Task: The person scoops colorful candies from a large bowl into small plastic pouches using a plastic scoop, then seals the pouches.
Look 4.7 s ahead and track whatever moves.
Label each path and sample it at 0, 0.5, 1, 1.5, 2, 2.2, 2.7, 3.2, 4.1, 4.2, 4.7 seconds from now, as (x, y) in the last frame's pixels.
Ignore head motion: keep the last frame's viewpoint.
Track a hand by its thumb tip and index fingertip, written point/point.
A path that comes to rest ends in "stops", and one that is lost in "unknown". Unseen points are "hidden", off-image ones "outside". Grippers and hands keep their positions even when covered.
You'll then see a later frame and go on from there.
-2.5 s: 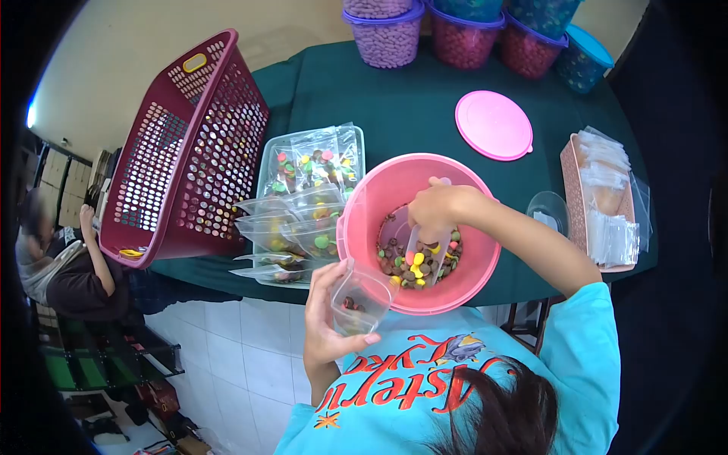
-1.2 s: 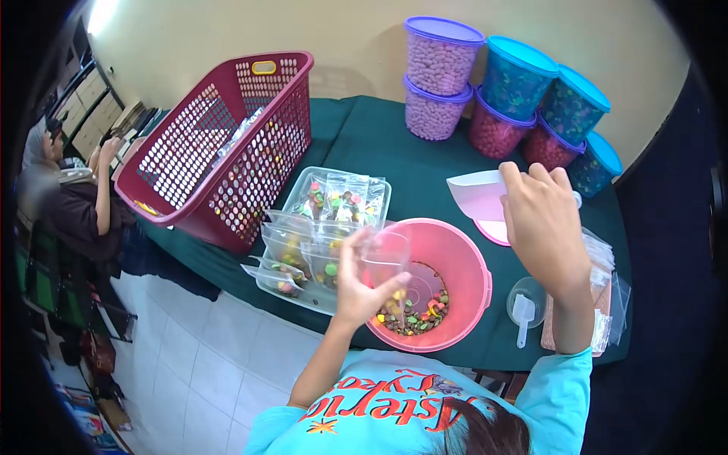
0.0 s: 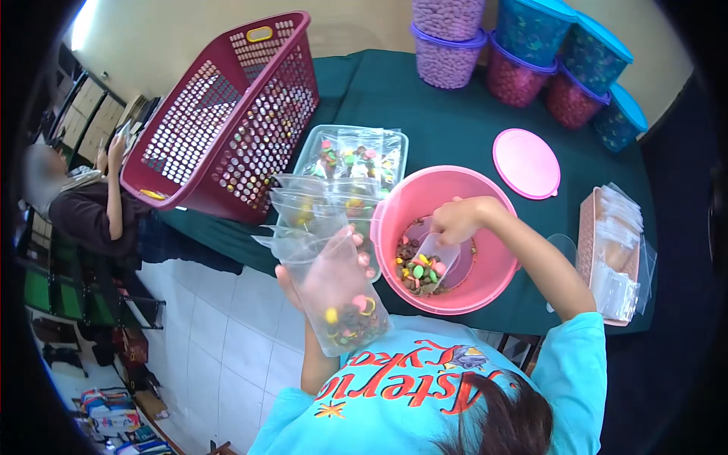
large translucent plastic scoop: (435, 257) (471, 195) (450, 241) (477, 217) (476, 241) (488, 216) (464, 237) (443, 253) stops
clear zip pouch: (338, 291) (373, 276) (406, 274) (410, 268) (422, 269) (392, 265) (410, 274) (437, 289) (386, 302) (375, 304) (360, 327)
left hand: (269, 271)/(348, 227) (396, 306)/(371, 231) (433, 301)/(409, 227) (435, 300)/(407, 223) (443, 304)/(424, 228) (413, 303)/(388, 210) (330, 258)/(417, 211) (404, 257)/(409, 262) (357, 287)/(358, 288) (349, 289)/(349, 290) (343, 331)/(351, 325)
right hand: (446, 245)/(444, 243) (474, 162)/(484, 177) (458, 210)/(476, 213) (489, 184)/(495, 194) (493, 207)/(501, 210) (514, 196)/(519, 192) (448, 266)/(438, 252) (476, 258)/(465, 258) (399, 288)/(399, 286) (384, 291)/(386, 290) (355, 329)/(353, 323)

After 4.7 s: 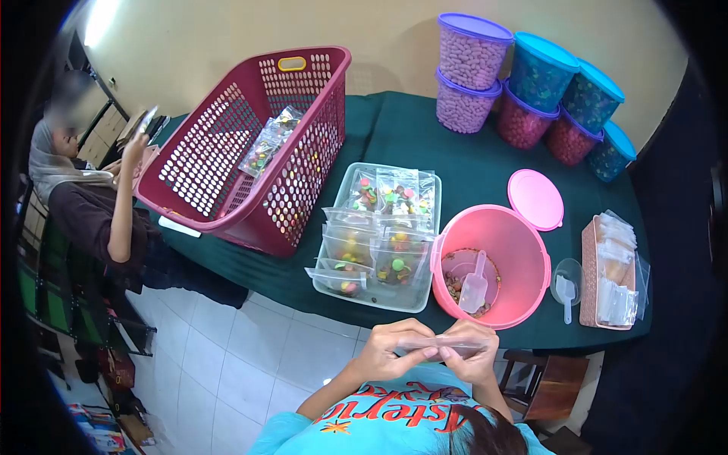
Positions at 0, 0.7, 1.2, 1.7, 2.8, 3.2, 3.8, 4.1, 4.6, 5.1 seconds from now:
clear zip pouch: (437, 346) (427, 419) (393, 386) (394, 301) (391, 291) (391, 291) (391, 291) (391, 291) (388, 277) (391, 282)
pink plastic candy bowl: (490, 266) (490, 266) (490, 266) (490, 266) (490, 267) (504, 261) (516, 253) stops
left hand: (430, 350)/(437, 343) (419, 429)/(417, 423) (368, 397)/(370, 390) (298, 314)/(295, 270) (290, 249)/(285, 233) (301, 262)/(309, 252) (320, 311)/(318, 307) (415, 311)/(408, 305) (423, 310)/(406, 290) (416, 308)/(401, 300)
right hand: (439, 346)/(440, 340) (439, 426)/(442, 423) (417, 393)/(415, 387) (420, 325)/(422, 316) (421, 315)/(436, 294) (443, 314)/(456, 289) (446, 328)/(442, 303) (468, 344)/(458, 324) (475, 337)/(471, 317) (480, 340)/(476, 319)

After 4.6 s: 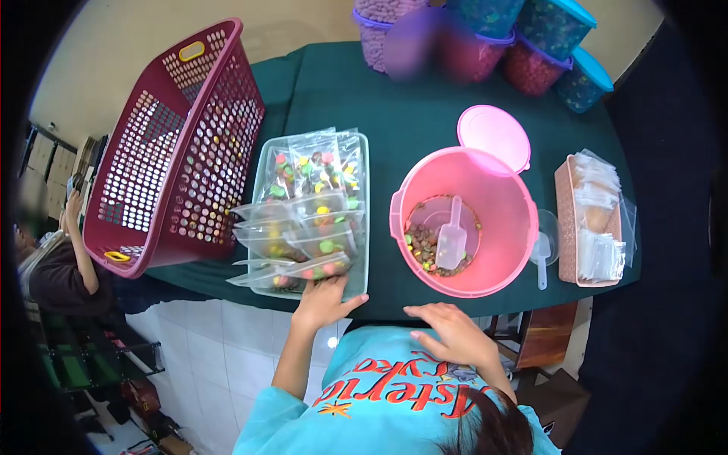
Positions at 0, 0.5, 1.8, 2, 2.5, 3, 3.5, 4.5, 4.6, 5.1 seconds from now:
clear zip pouch: (318, 268) (319, 276) (336, 292) stops
clear zip pouch: hidden hidden hidden (609, 254) (616, 268) (408, 261) (376, 243) (479, 275) (469, 291) (452, 331)
pink plastic candy bowl: (465, 222) (465, 222) (486, 222) (485, 222) (466, 222) stops
left hand: (363, 298)/(344, 276) (351, 302)/(338, 290) (575, 270)/(570, 267) (578, 274)/(574, 268) (569, 322)/(547, 270) (443, 323)/(430, 259) (436, 323)/(406, 235) (448, 358)/(327, 361) (523, 361)/(501, 338) (502, 347)/(504, 288)
right hand: (417, 337)/(411, 310) (423, 339)/(419, 311) (590, 272)/(598, 256) (599, 271)/(598, 267) (615, 280)/(619, 288) (453, 323)/(468, 321) (422, 284)/(423, 280) (517, 288)/(527, 287) (511, 303)/(519, 292) (492, 311)/(477, 289)

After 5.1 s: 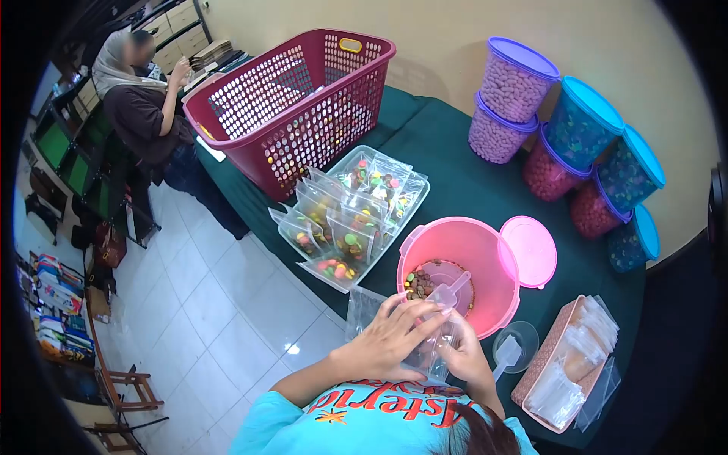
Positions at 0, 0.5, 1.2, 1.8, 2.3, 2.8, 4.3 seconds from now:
large translucent plastic scoop: (445, 296) (445, 296) (442, 302) (443, 313) (461, 306) (442, 291) (465, 294)
clear zip pouch: (392, 329) (400, 313) (377, 264) (363, 301) (369, 328) (374, 315) (406, 320)
left hand: (420, 377)/(448, 313) (408, 345)/(429, 293) (371, 293)/(398, 247) (361, 338)/(375, 273) (371, 366)/(374, 293) (375, 352)/(382, 284) (423, 346)/(421, 286)
right hand: (431, 339)/(431, 314) (427, 315)/(429, 300) (455, 296)/(449, 283) (448, 303)/(449, 296) (464, 301)/(470, 298) (447, 290)/(449, 283) (480, 277)/(486, 278)

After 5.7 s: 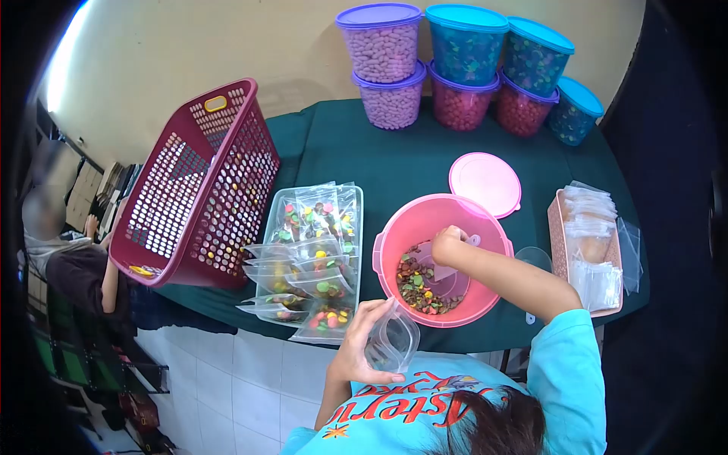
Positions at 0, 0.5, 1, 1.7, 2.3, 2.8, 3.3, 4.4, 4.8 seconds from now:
large translucent plastic scoop: (447, 266) (424, 253) (421, 276) (432, 275) (425, 277) (438, 249) (420, 254) (432, 284) (422, 264)
clear zip pouch: (390, 342) (404, 335) (408, 333) (408, 341) (410, 304) (407, 308) (399, 345) (369, 311) (363, 299)
left hand: (404, 381)/(391, 303) (419, 366)/(410, 296) (432, 360)/(405, 292) (433, 356)/(393, 306) (433, 322)/(398, 268) (432, 332)/(394, 273) (422, 368)/(383, 316) (336, 349)/(381, 280) (333, 327)/(377, 271)
right hand: (448, 262)/(449, 251) (423, 245)/(422, 241) (432, 293)/(425, 280) (441, 260)/(434, 267) (441, 264)/(436, 249) (476, 255)/(469, 235) (416, 250)/(412, 249) (441, 272)/(438, 273) (419, 253)/(417, 246)

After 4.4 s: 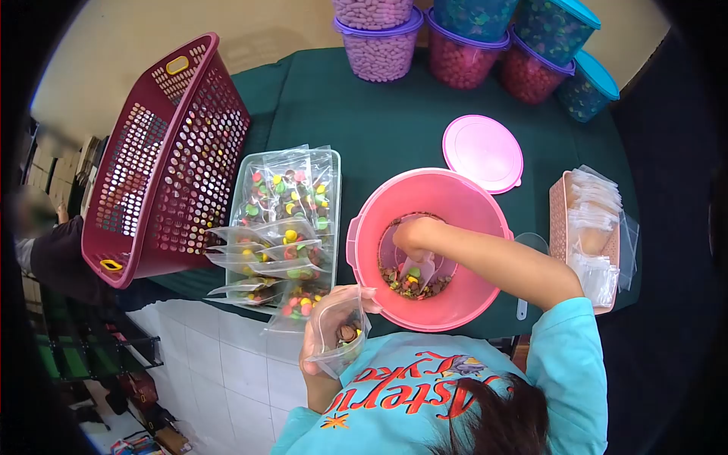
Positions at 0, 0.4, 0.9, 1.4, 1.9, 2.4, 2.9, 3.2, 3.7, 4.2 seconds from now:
large translucent plastic scoop: (417, 265) (407, 241) (399, 248) (422, 225) (419, 297) (442, 255) (524, 272) stops
clear zip pouch: (339, 332) (332, 316) (325, 337) (359, 357) (407, 336) (392, 328) (398, 341) (431, 347) (468, 340) (461, 366)
left hand: (302, 382)/(355, 288) (297, 357)/(351, 274) (254, 308)/(315, 268) (378, 375)/(343, 303) (437, 347)/(391, 295) (424, 346)/(376, 284) (431, 356)/(374, 285) (463, 361)/(406, 290) (463, 345)/(416, 296) (437, 351)/(437, 342)
right hand: (428, 258)/(425, 257) (405, 233)/(402, 223) (406, 239)/(403, 233) (429, 218)/(425, 213) (448, 290)/(447, 288) (461, 248)/(460, 245) (542, 281)/(547, 274) (542, 284)/(546, 276) (483, 328)/(476, 316) (489, 328)/(470, 326)

